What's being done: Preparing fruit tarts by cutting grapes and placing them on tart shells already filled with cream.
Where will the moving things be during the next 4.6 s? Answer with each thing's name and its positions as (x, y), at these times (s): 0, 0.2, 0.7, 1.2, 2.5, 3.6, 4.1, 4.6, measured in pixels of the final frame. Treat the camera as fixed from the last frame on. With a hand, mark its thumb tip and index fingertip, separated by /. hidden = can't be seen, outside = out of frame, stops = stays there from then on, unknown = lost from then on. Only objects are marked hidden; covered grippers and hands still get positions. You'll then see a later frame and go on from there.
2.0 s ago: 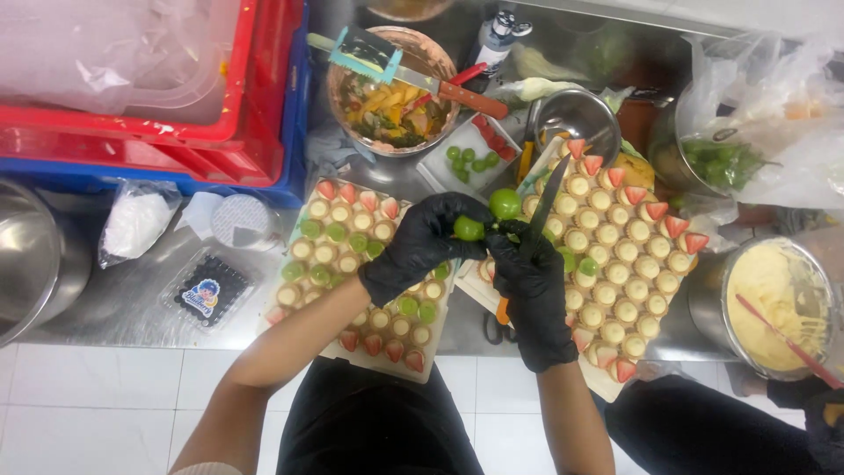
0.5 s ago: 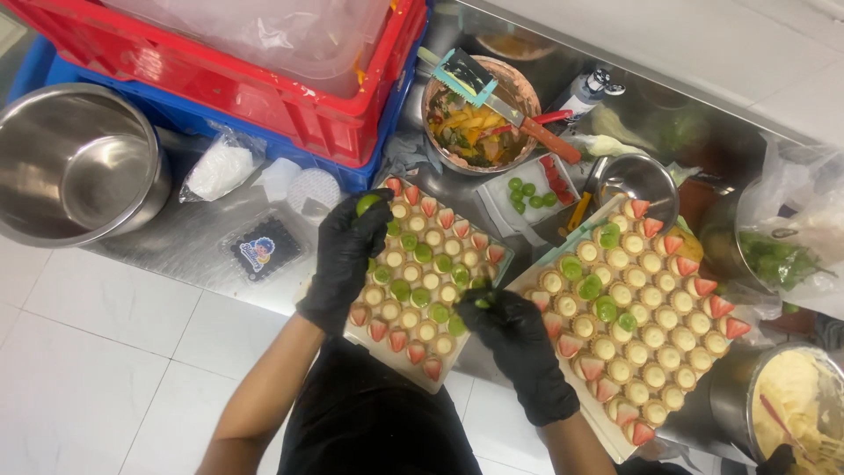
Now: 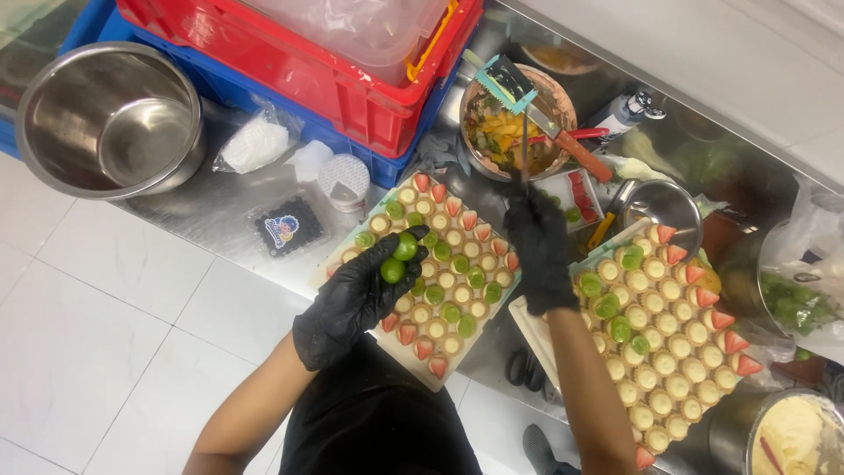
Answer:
orange-handled knife: (525, 178) (455, 271) (445, 320) (412, 304) (405, 287) (419, 287) stops
green grape: (406, 245) (418, 259) (424, 280) (389, 273) (378, 251) (384, 266) (406, 287) (409, 285)
green grape: (392, 270) (400, 279) (393, 284) (351, 276) (342, 252) (347, 270) (369, 278) (378, 282)
left hand: (388, 239)/(421, 232) (401, 261)/(422, 241) (416, 293)/(433, 258) (380, 290)/(398, 257) (368, 261)/(381, 238) (372, 283)/(381, 272) (386, 292)/(405, 281) (389, 280)/(411, 271)
right hand: (514, 196)/(506, 199) (467, 290)/(456, 254) (457, 348)/(470, 291) (422, 330)/(439, 266) (418, 317)/(424, 254) (419, 314)/(429, 251) (414, 313)/(422, 274) (420, 315)/(428, 270)

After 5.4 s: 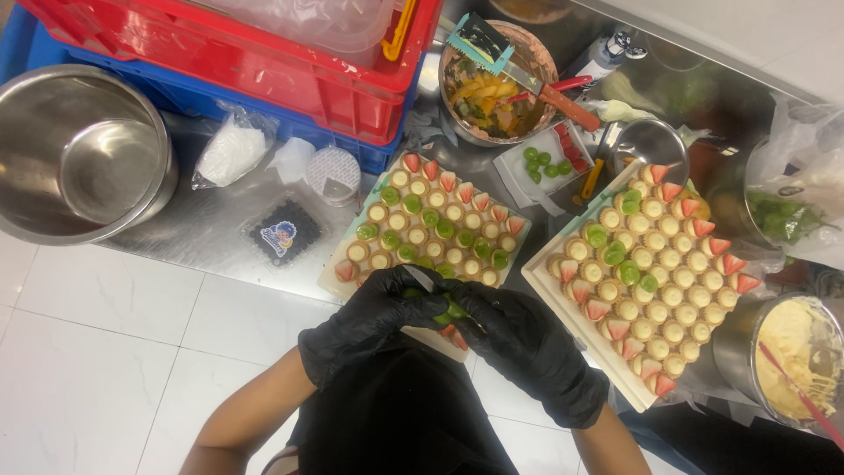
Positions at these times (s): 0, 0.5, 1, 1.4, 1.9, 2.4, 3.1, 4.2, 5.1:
orange-handled knife: (459, 310) (478, 344) (473, 335) (465, 331) (461, 333) (458, 334) (448, 326) (454, 323) (446, 325)
green grape: (448, 311) (451, 323) (446, 318) (436, 314) (435, 316) (432, 317) (423, 313) (430, 311) (422, 312)
green grape: (413, 294) (422, 325) hidden hidden hidden hidden (403, 313) (410, 311) (401, 313)
green grape slice: hidden (484, 306) (476, 296) (474, 294) (476, 296) (474, 289) (665, 298) (656, 298) (653, 299)
left hand: (437, 305)/(450, 294) (442, 307)/(461, 297) (434, 303)/(459, 296) (427, 298)/(454, 290) (427, 301)/(446, 288) (424, 300)/(444, 289) (413, 294)/(427, 285) (421, 293)/(435, 284) (411, 295)/(427, 286)
right hand: (471, 331)/(463, 294) (481, 325)/(474, 300) (480, 310)/(482, 286) (480, 302)/(478, 279) (484, 304)/(478, 286) (479, 296)/(469, 283) (664, 308)/(666, 300) (665, 298)/(673, 293) (652, 314)/(658, 293)

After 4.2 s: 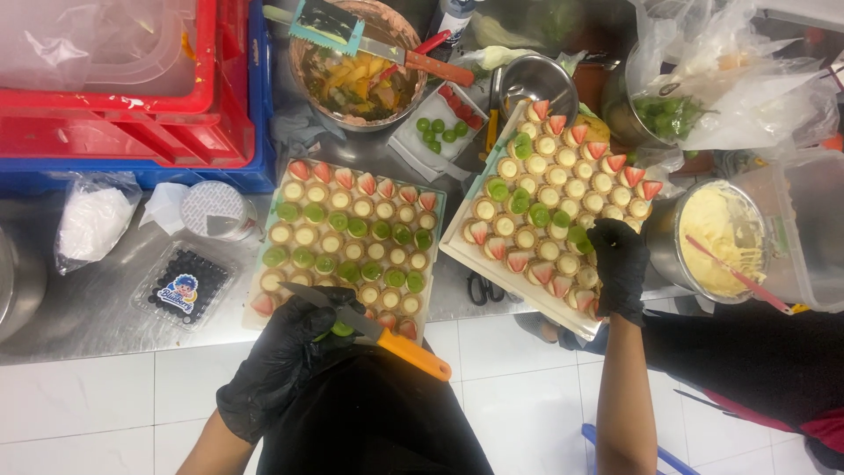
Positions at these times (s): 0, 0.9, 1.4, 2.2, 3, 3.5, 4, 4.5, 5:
orange-handled knife: (372, 331) (365, 336) (369, 336) (417, 293) (410, 335) (388, 328) (391, 332) (411, 335) (464, 284)
green grape: (343, 327) (335, 332) (339, 332) (375, 307) (369, 308) (365, 323) (364, 331) (335, 296) (413, 325)
green grape: (320, 335) (313, 339) (317, 341) (342, 318) (334, 307) (323, 323) (324, 330) (295, 313) (383, 327)
left hand: (325, 314)/(344, 298) (316, 319)/(336, 302) (323, 316)/(342, 300) (372, 317)/(386, 291) (365, 316)/(369, 293) (357, 329)/(360, 311) (360, 341)/(364, 316) (334, 316)/(332, 269) (412, 333)/(414, 295)
right hand: (592, 233)/(598, 226) (587, 251)/(586, 229) (586, 255)/(586, 234) (396, 320)/(392, 293) (422, 342)/(405, 304) (403, 348)/(389, 300) (400, 354)/(390, 307) (437, 351)/(413, 319) (442, 313)/(440, 298)

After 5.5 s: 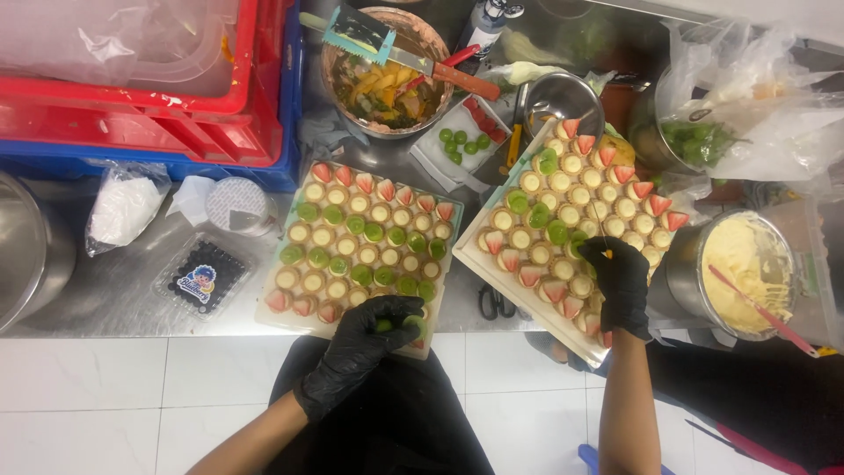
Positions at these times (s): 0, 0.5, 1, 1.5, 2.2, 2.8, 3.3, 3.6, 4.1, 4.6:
orange-handled knife: (604, 237) (531, 290) (444, 305) (664, 246) (624, 258) (602, 236) (605, 234) (611, 234) (628, 243) (381, 334)
green grape: (414, 325) (412, 320) (406, 319) (629, 246) (600, 267) (592, 250) (594, 249) (600, 254) (607, 268) (618, 288)
green grape: (382, 325) (382, 324) (360, 320) (339, 316) (368, 294) (367, 294) (367, 297) (367, 301) (361, 294) (354, 309)
left hand: (412, 333)/(417, 310) (409, 330)/(412, 307) (386, 332)/(394, 308) (338, 312)/(354, 289) (370, 303)/(376, 278) (367, 302)/(373, 276) (362, 303)/(373, 280) (360, 305)/(370, 281) (353, 307)/(363, 271) (355, 322)/(358, 281)
right hand: (584, 249)/(591, 244) (512, 296)/(513, 279) (427, 324)/(426, 308) (637, 250)/(641, 243) (607, 269)/(613, 258) (582, 255)/(610, 251) (584, 253)/(613, 245) (593, 256)/(619, 253) (616, 255)/(630, 256) (399, 347)/(399, 296)

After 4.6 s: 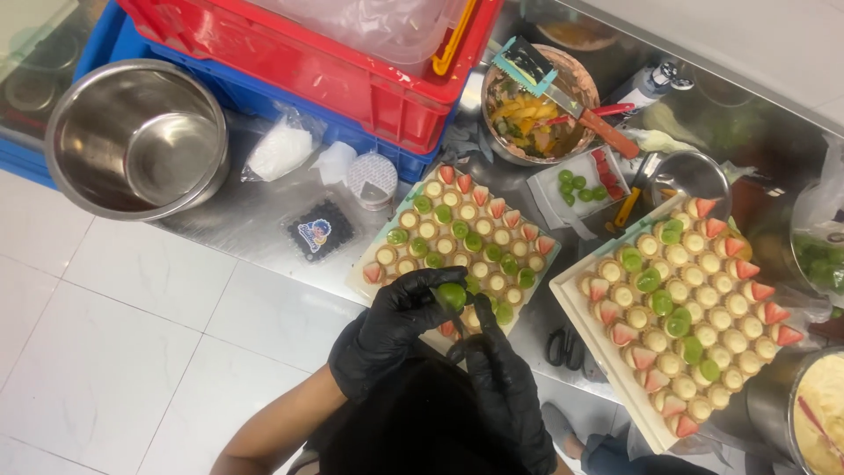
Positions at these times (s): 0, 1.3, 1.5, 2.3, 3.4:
orange-handled knife: (460, 330) (433, 311) (431, 305) (419, 280) (414, 318)
green grape: (450, 297) (402, 284) (415, 292) (412, 285) hidden
left hand: (449, 309)/(460, 274) (405, 301)/(410, 263) (414, 310)/(424, 269) (403, 279)/(416, 259) (422, 274)/(430, 269)
right hand: (476, 347)/(486, 301) (441, 330)/(447, 276) (439, 319)/(446, 265) (429, 313)/(428, 272) (524, 383)/(524, 386)

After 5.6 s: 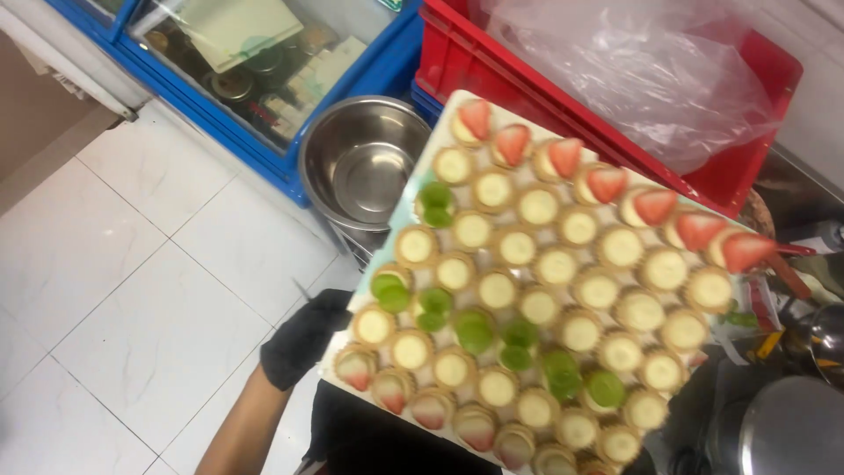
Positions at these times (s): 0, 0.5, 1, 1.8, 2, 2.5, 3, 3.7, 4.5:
orange-handled knife: (306, 294) (218, 217) (233, 193) (260, 201) (279, 205) (282, 237) (182, 275) (236, 268) (432, 282)
tray of tarts with one grape row: (527, 297) (345, 183) (355, 174) (384, 205) (403, 212) (398, 185) stops
green grape: (605, 389) (400, 205) (401, 198) (426, 245) (445, 253) (440, 227) (422, 221) stops
green grape: hidden hidden hidden hidden hidden hidden (166, 265) (219, 240) (403, 241)
green grape slice: (562, 375) (377, 204) (379, 194) (404, 236) (423, 244) (417, 220) (399, 205) stops
left hand: (344, 319)/(358, 302) (256, 227)/(263, 216) (272, 198)/(280, 195) (302, 215)/(311, 212) (321, 220)/(330, 217) (285, 202)/(310, 203) (156, 246)/(168, 238) (203, 217)/(230, 215) (394, 246)/(409, 219)

